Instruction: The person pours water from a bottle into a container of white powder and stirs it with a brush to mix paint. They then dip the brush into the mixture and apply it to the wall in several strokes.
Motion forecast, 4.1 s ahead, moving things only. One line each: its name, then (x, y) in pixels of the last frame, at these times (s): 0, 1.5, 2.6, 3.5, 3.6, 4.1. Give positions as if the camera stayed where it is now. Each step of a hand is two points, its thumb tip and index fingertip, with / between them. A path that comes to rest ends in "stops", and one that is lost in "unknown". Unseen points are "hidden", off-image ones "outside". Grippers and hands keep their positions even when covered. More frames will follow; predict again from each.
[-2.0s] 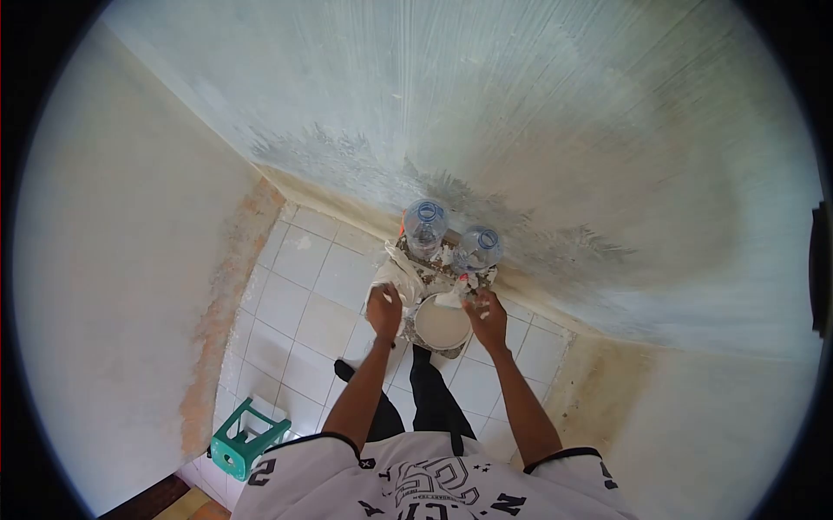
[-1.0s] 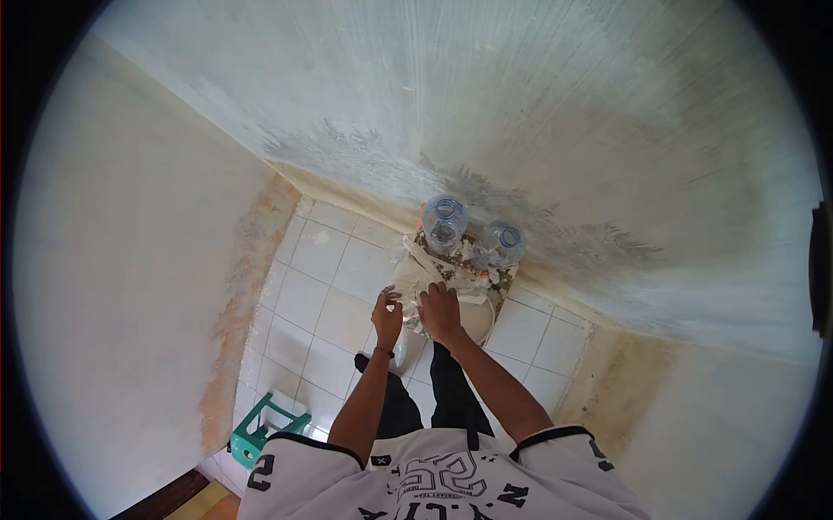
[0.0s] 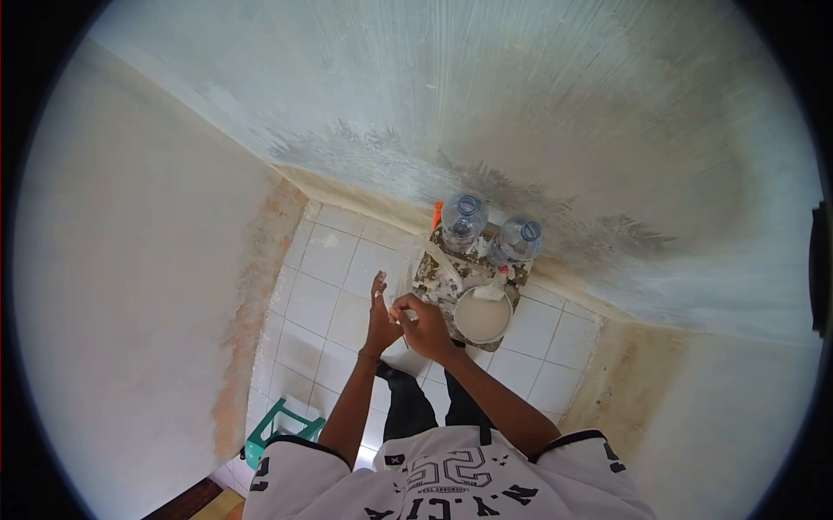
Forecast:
plastic bag of white powder: (401, 343) (460, 371) (469, 356) stops
left hand: (416, 317)/(386, 278) (442, 356)/(464, 358) (475, 355)/(468, 353) (482, 355)/(475, 352) stops
right hand: (395, 312)/(397, 310) (505, 328)/(499, 331) (493, 320)/(488, 328) stops

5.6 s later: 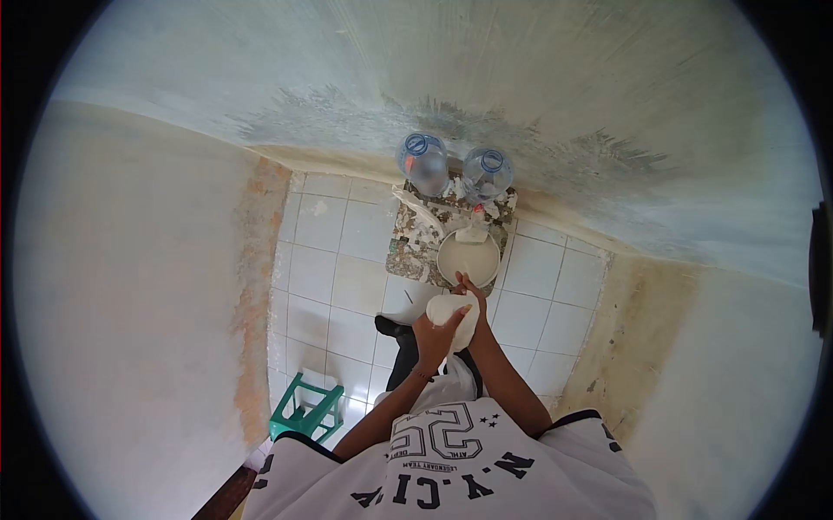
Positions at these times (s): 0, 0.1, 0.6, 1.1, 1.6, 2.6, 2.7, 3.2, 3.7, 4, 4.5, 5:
plastic bag of white powder: (453, 316) (447, 317) (449, 318) (437, 310) (406, 251) (414, 240) (414, 240) (420, 247) stops
round white paint tub: (469, 259) (469, 259) (469, 259) (469, 259) (469, 259) (469, 259) (469, 259) (469, 259) (475, 262) (481, 265) (489, 267) (517, 275)
paintbrush with red-tipped handle: (474, 227) (474, 227) (474, 227) (474, 227) (474, 227) (474, 227) (474, 227) (474, 227) (484, 231) (493, 237) (506, 241) (542, 256)
left hand: (463, 309)/(455, 305) (456, 309)/(449, 305) (429, 297)/(444, 305) (408, 291)/(434, 286) (378, 227)/(405, 224) (386, 218)/(392, 219) (384, 219)/(391, 218) (380, 240)/(387, 236) (380, 247)/(390, 246) (384, 252)/(394, 250) (395, 259)/(391, 256) (447, 268)/(445, 254)
right hand: (466, 275)/(455, 273) (461, 275)/(450, 274) (472, 269)/(463, 270) (458, 277)/(446, 279) (417, 241)/(417, 238) (417, 256)/(423, 245) (419, 257)/(424, 245) (499, 254)/(509, 246) (503, 263)/(504, 254) (508, 269)/(506, 260) (517, 271)/(515, 264) (540, 285)/(538, 279)

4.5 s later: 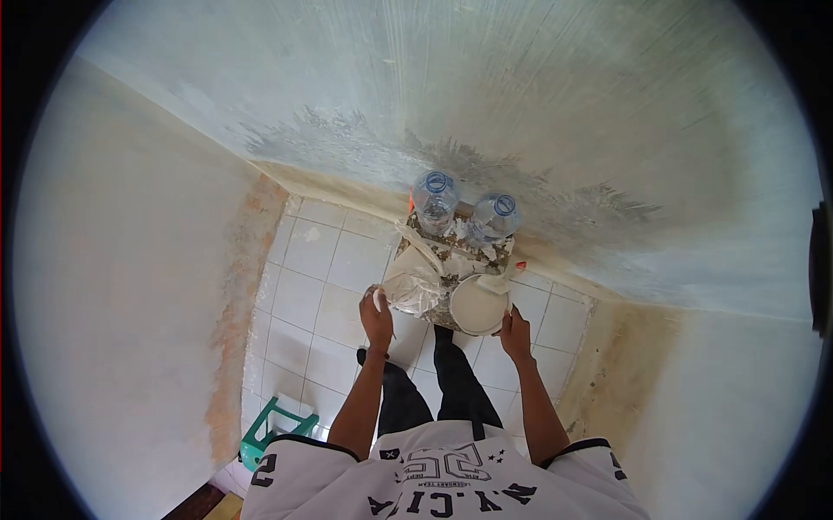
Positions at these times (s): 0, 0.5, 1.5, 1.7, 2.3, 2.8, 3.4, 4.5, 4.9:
round white paint tub: (479, 305) (507, 315) (458, 310) (456, 312) (335, 367) (251, 400) (182, 436) (136, 400) (134, 393)
paintbrush with red-tipped handle: (500, 279) (533, 296) (484, 284) (482, 284) (334, 325) (237, 362) (146, 471) (102, 418) (101, 396)
left hand: (383, 291)/(380, 288) (436, 305)/(434, 291) (410, 298)/(409, 287) (413, 309)/(415, 299) (292, 362)/(329, 335) (227, 387)/(243, 363) (177, 435)/(174, 414) (138, 416)/(130, 393) (137, 413)/(130, 388)
right hand: (506, 312)/(505, 305) (529, 326)/(527, 320) (486, 318)/(485, 316) (482, 322)/(480, 319) (376, 365)/(380, 360) (238, 383)/(242, 355) (159, 458)/(165, 452) (115, 414)/(112, 409) (109, 392)/(112, 382)

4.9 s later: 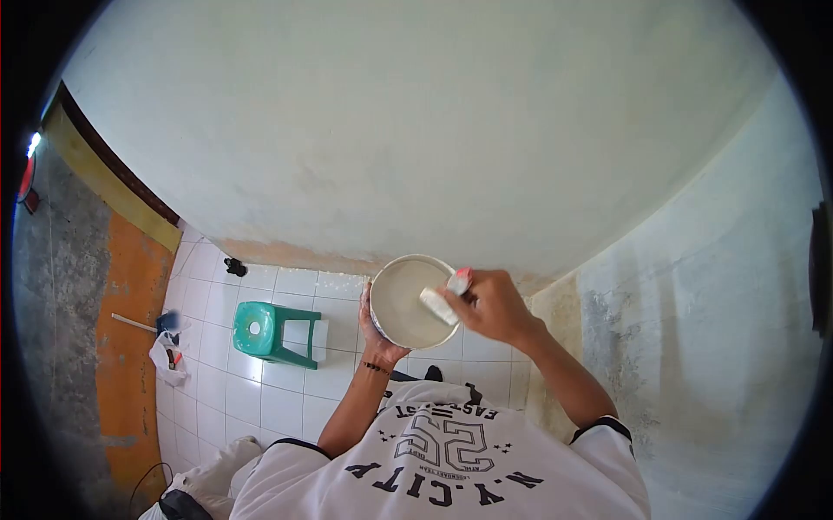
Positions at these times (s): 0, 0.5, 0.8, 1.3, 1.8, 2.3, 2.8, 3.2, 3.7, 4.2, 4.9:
round white paint tub: (415, 302) (380, 286) (362, 288) (341, 291) (341, 289) (341, 286) (347, 295) (348, 296) (369, 289) (450, 282) (523, 285)
paintbrush with red-tipped handle: (448, 295) (387, 282) (387, 256) (360, 277) (334, 291) (302, 287) (318, 270) (338, 301) (337, 294) (449, 275) (561, 255)
left hand: (364, 285)/(404, 273) (332, 275)/(373, 261) (312, 274)/(352, 261) (296, 279)/(335, 267) (298, 276)/(337, 266) (294, 269)/(331, 261) (300, 274)/(338, 269) (302, 273)/(342, 268) (327, 265)/(363, 262) (406, 257)/(445, 253) (485, 261)/(516, 258)
right hand: (439, 291)/(457, 297) (385, 267)/(396, 288) (384, 244)/(396, 265) (356, 261)/(372, 279) (328, 280)/(344, 292) (305, 298)/(307, 286) (318, 284)/(325, 275) (331, 299)/(348, 301) (339, 303)/(343, 294) (459, 294)/(454, 276) (561, 260)/(565, 261)

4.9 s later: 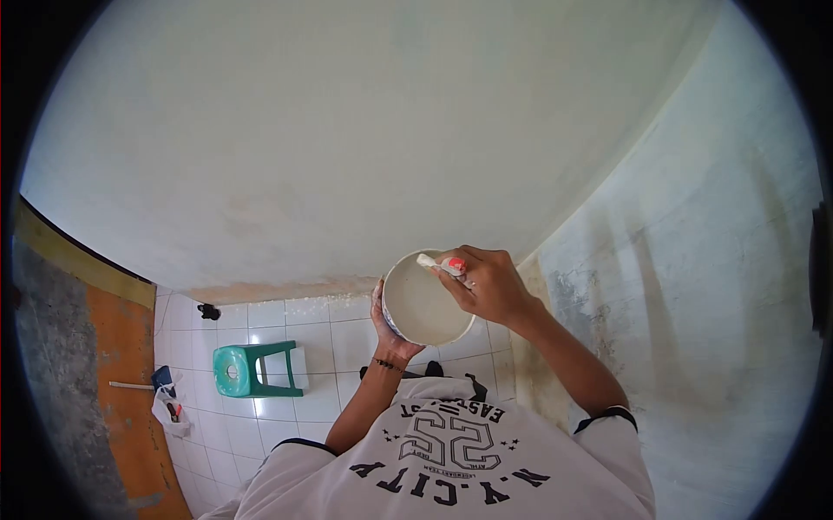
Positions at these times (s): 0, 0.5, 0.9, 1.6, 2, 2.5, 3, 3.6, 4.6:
round white paint tub: (428, 298) (444, 289) (449, 286) (354, 296) (240, 312) (192, 320) (184, 296) (178, 281) (156, 280)
paintbrush with red-tipped handle: (440, 264) (485, 271) (497, 276) (366, 282) (214, 299) (160, 302) (158, 272) (138, 260) (126, 275)
left hand: (378, 281)/(416, 269) (387, 278)/(432, 262) (392, 277)/(436, 261) (301, 296)/(342, 272) (204, 310)/(234, 290) (165, 317)/(187, 300) (158, 298)/(178, 281) (155, 284)/(174, 267) (140, 280)/(155, 266)
right hand: (439, 270)/(449, 268) (481, 263)/(496, 278) (494, 265)/(507, 280) (359, 272)/(379, 286) (208, 290)/(224, 301) (156, 297)/(164, 298) (156, 269)/(163, 270) (135, 258)/(142, 260) (125, 265)/(130, 271)

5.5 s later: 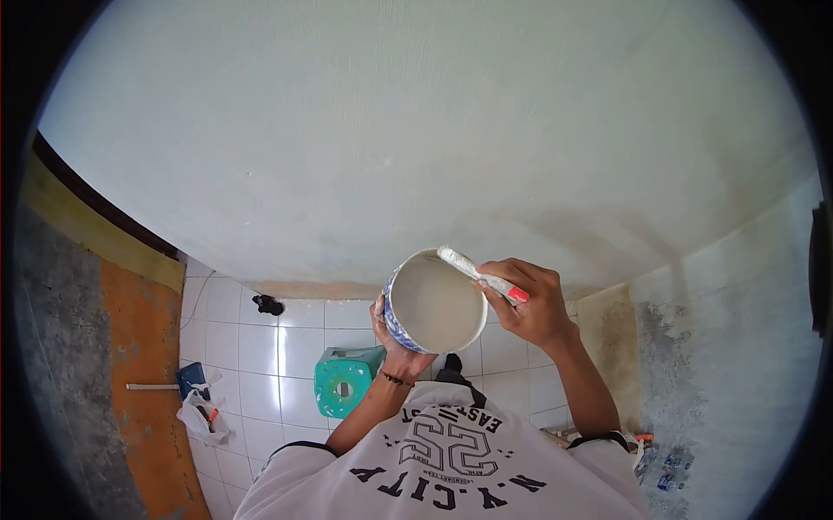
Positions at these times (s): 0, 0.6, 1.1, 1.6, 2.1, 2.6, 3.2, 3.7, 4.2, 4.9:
round white paint tub: (436, 302) (411, 303) (409, 309) (403, 315) (394, 340) (388, 341) (383, 338) (382, 337) (389, 336) (396, 337)
paintbrush with red-tipped handle: (478, 272) (440, 301) (429, 313) (455, 250) (447, 263) (452, 254) (455, 243) (445, 273) (463, 222) (453, 280)
left hand: (373, 293)/(418, 274) (365, 299)/(402, 283) (365, 302)/(400, 289) (368, 311)/(393, 299) (368, 328)/(394, 316) (359, 329)/(388, 315) (352, 328)/(384, 313) (358, 321)/(388, 308) (361, 319)/(392, 306) (378, 320)/(397, 310)
right hand: (483, 287)/(482, 270) (472, 311)/(457, 306) (442, 334)/(436, 336) (456, 268)/(454, 272) (447, 276)/(443, 281) (454, 264)/(445, 274) (458, 258)/(454, 263) (448, 281)/(444, 290) (469, 246)/(461, 249) (454, 288)/(449, 294)

